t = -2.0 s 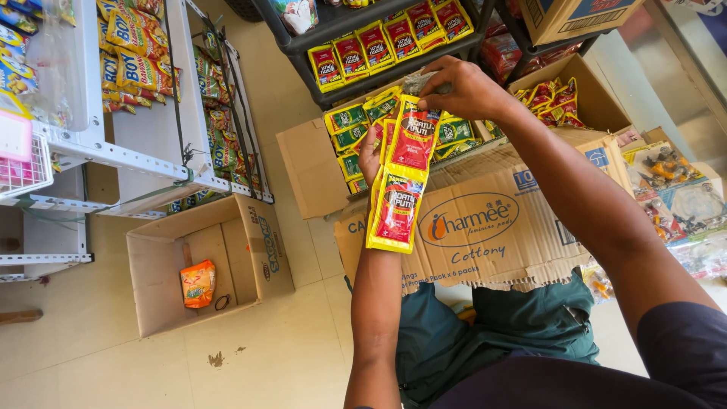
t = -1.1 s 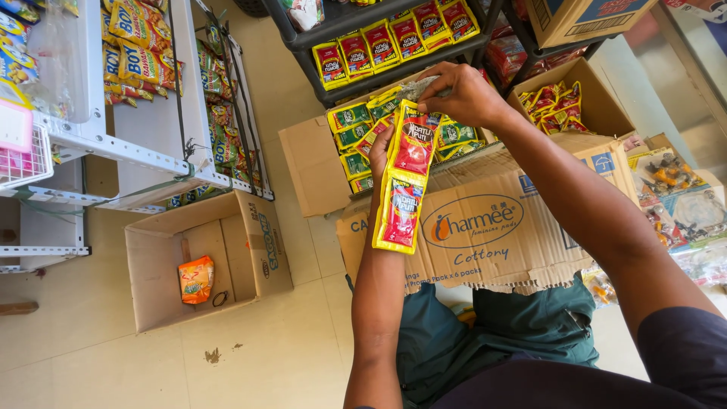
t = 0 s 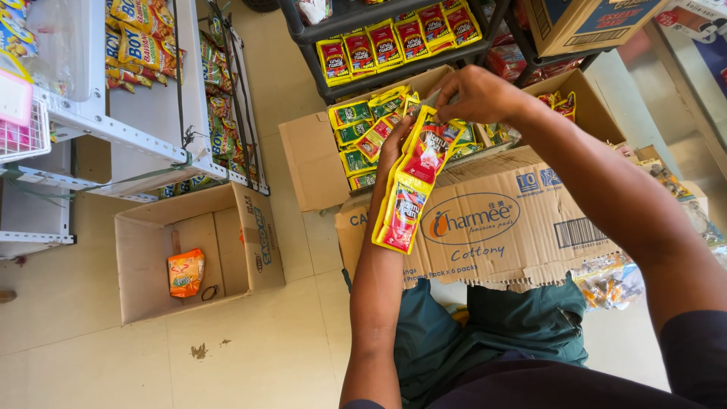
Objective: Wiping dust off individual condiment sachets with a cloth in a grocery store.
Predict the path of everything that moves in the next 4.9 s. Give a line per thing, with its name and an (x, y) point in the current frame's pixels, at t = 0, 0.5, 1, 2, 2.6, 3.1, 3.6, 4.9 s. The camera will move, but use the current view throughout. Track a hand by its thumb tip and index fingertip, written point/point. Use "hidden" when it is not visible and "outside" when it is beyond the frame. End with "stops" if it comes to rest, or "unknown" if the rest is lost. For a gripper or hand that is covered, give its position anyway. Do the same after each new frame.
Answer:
red and yellow sachet strip: (416, 180) (430, 66) (401, 165) (411, 178) (401, 171) (405, 173) (402, 170) (416, 180)
gray cleaning cloth: (434, 99) (413, 8) (387, 213) (404, 109) (385, 222) (387, 138) (386, 252) (429, 83)
left hand: (407, 121)/(418, 116) (386, 121)/(411, 123) (377, 115)/(415, 104) (390, 136)/(412, 119) (388, 127)/(401, 90) (391, 127)/(408, 96) (381, 122)/(400, 87) (397, 125)/(426, 107)
right hand: (440, 120)/(441, 114) (435, 61)/(444, 51) (413, 244)/(407, 233) (431, 127)/(400, 104) (418, 231)/(393, 207) (411, 161)/(388, 145) (420, 257)/(393, 245) (448, 89)/(421, 76)

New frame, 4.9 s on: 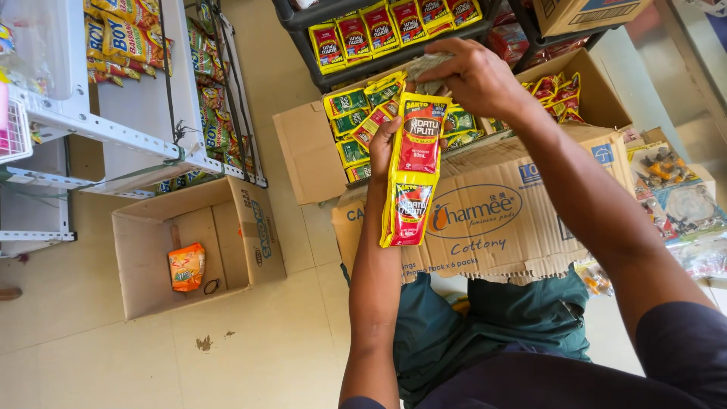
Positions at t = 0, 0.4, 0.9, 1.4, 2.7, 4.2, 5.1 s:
red and yellow sachet strip: (413, 172) (419, 171) (408, 76) (400, 137) (411, 155) (399, 161) (392, 153)
gray cleaning cloth: (426, 69) (424, 84) (415, 20) (382, 196) (417, 75) (398, 112) (402, 135)
left hand: (394, 114)/(424, 95) (405, 117)/(443, 103) (367, 104)/(411, 93) (370, 101)/(418, 87) (393, 122)/(414, 102) (381, 129)/(398, 117) (369, 132)/(388, 113)
right hand: (446, 76)/(418, 62) (427, 109)/(426, 106) (414, 82)/(428, 71) (412, 217)/(390, 205) (437, 97)/(418, 74) (403, 122)/(399, 100) (407, 148)/(402, 126)

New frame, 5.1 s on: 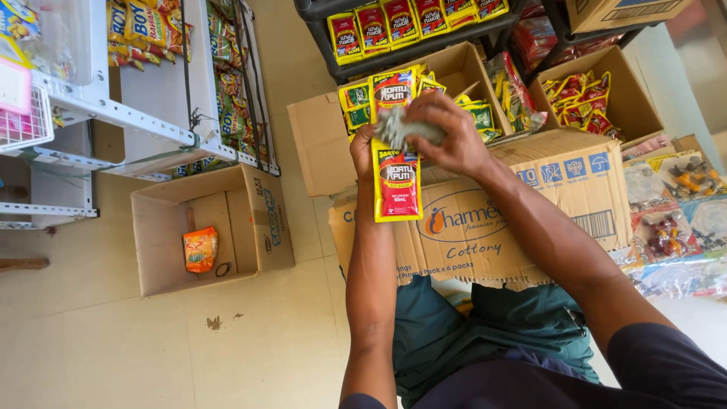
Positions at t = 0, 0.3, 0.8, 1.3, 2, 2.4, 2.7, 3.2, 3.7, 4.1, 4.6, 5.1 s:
red and yellow sachet strip: (396, 148) (394, 153) (402, 148) (402, 150) (396, 146) (397, 145) (397, 145) (397, 144) (377, 142) (374, 145) (405, 136) (404, 135)
gray cleaning cloth: (403, 130) (400, 140) (405, 106) (391, 155) (387, 179) (375, 176) (371, 159) (410, 203) (440, 160) (431, 191) (459, 173) (433, 187)
left hand: (374, 126)/(393, 107) (374, 129)/(389, 109) (376, 126)/(392, 109) (365, 112)/(388, 106) (375, 113)/(402, 102) (376, 114)/(403, 103) (378, 113)/(403, 102) (375, 113)/(402, 97) (350, 114)/(378, 89) (343, 116)/(370, 95) (371, 113)/(392, 97) (379, 110)/(405, 107)
right hand: (409, 143)/(404, 121) (409, 141)/(403, 121) (411, 130)/(408, 108) (397, 166)/(394, 146) (405, 200)/(394, 182) (390, 194)/(385, 174) (382, 192)/(375, 173) (422, 192)/(410, 177) (444, 184)/(425, 171) (397, 173)/(402, 176) (424, 157)/(421, 160) (413, 160)/(428, 158)

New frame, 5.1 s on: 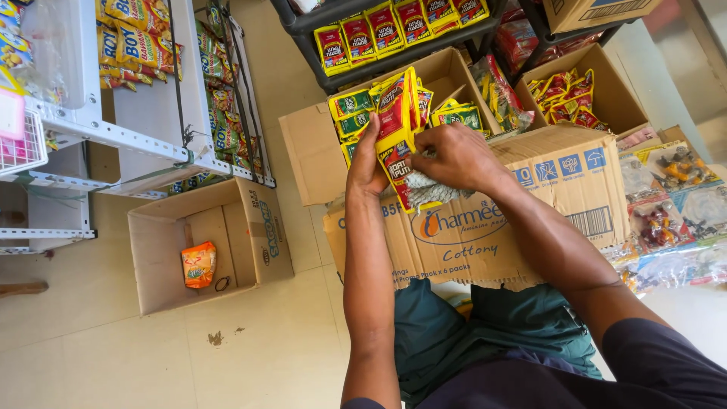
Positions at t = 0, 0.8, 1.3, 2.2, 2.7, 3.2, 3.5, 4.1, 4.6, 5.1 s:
red and yellow sachet strip: (399, 139) (389, 129) (398, 151) (399, 131) (389, 140) (393, 128) (395, 125) (433, 124) (418, 108) (394, 126)
gray cleaning cloth: (429, 189) (384, 192) (404, 79) (390, 163) (383, 119) (438, 148) (435, 164) (432, 143) (430, 126) (452, 121)
left hand: (374, 115)/(400, 111) (373, 112)/(395, 100) (384, 121)/(404, 114) (386, 105)/(405, 98) (378, 107)/(398, 94) (371, 102)/(390, 82) (369, 108)/(379, 90) (383, 112)/(397, 101) (369, 115)/(394, 111) (366, 118)/(381, 92)
right hand: (408, 163)/(424, 161) (405, 204)/(372, 189) (415, 127)/(389, 91) (407, 182)/(384, 154) (398, 156)/(378, 133) (440, 166)/(412, 154) (395, 143)/(409, 135) (410, 110)/(414, 92) (404, 146)/(402, 134) (432, 107)/(434, 106)

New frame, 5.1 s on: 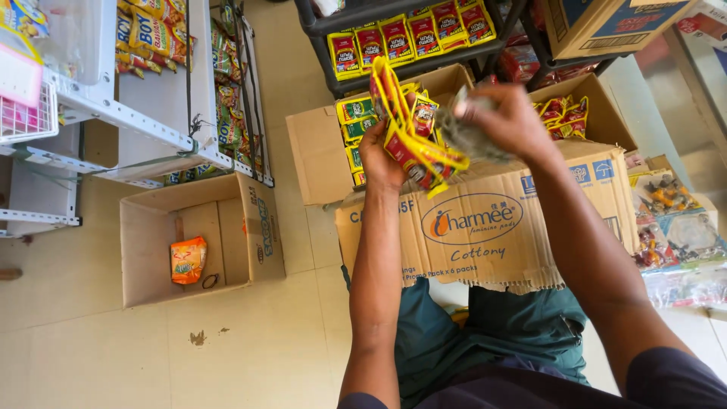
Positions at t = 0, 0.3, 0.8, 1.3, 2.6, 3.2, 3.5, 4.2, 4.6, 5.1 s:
red and yellow sachet strip: (407, 131) (399, 130) (424, 149) (431, 150) (418, 130) (417, 142) (397, 137) (396, 136) (417, 182) (405, 152)
gray cleaning cloth: (469, 128) (461, 199) (436, 86) (426, 108) (404, 149) (412, 115) (434, 115) (469, 86) (433, 103) (401, 122)
left hand: (381, 120)/(397, 96) (379, 115)/(397, 92) (400, 114)/(423, 103) (411, 121)/(429, 117) (401, 109)/(425, 106) (399, 109)/(422, 106) (384, 113)/(404, 108) (372, 114)/(401, 108) (388, 108)/(415, 101) (396, 119)/(416, 110)
right hand: (452, 113)/(452, 112) (426, 172)/(434, 168) (461, 68)/(462, 59) (440, 128)/(423, 105) (431, 170)/(413, 142) (439, 124)/(418, 97) (449, 141)/(425, 119) (477, 82)/(471, 79) (462, 53)/(440, 57) (429, 148)/(398, 116)

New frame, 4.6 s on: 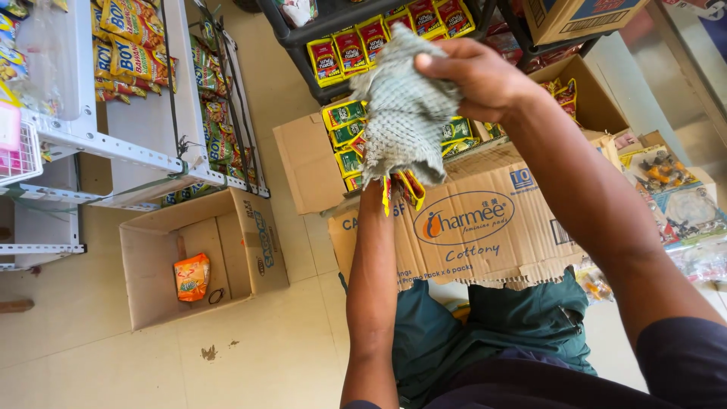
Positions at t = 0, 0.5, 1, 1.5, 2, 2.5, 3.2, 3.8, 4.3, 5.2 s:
red and yellow sachet strip: (400, 185) (387, 156) (398, 183) (393, 193) (382, 158) (388, 144) (397, 133) (405, 138) (401, 145) (390, 136)
gray cleaning cloth: (404, 108) (375, 129) (399, 114) (387, 123) (371, 129) (428, 90) (380, 159) (391, 152) (406, 68) (449, 177)
left hand: (364, 115)/(391, 105) (374, 125)/(394, 113) (376, 135)/(391, 128) (375, 128)/(392, 120) (367, 124)/(382, 112) (367, 120)/(389, 108) (385, 122)/(408, 117) (388, 125)/(405, 121) (382, 118)/(411, 117) (359, 120)/(376, 104)
right hand: (425, 57)/(406, 62) (406, 152)/(370, 124) (413, 82)/(409, 69) (391, 73)/(355, 60) (394, 156)/(368, 133) (439, 65)/(428, 57) (399, 161)/(389, 141) (401, 160)/(393, 145) (415, 85)/(413, 74) (425, 162)/(425, 144)

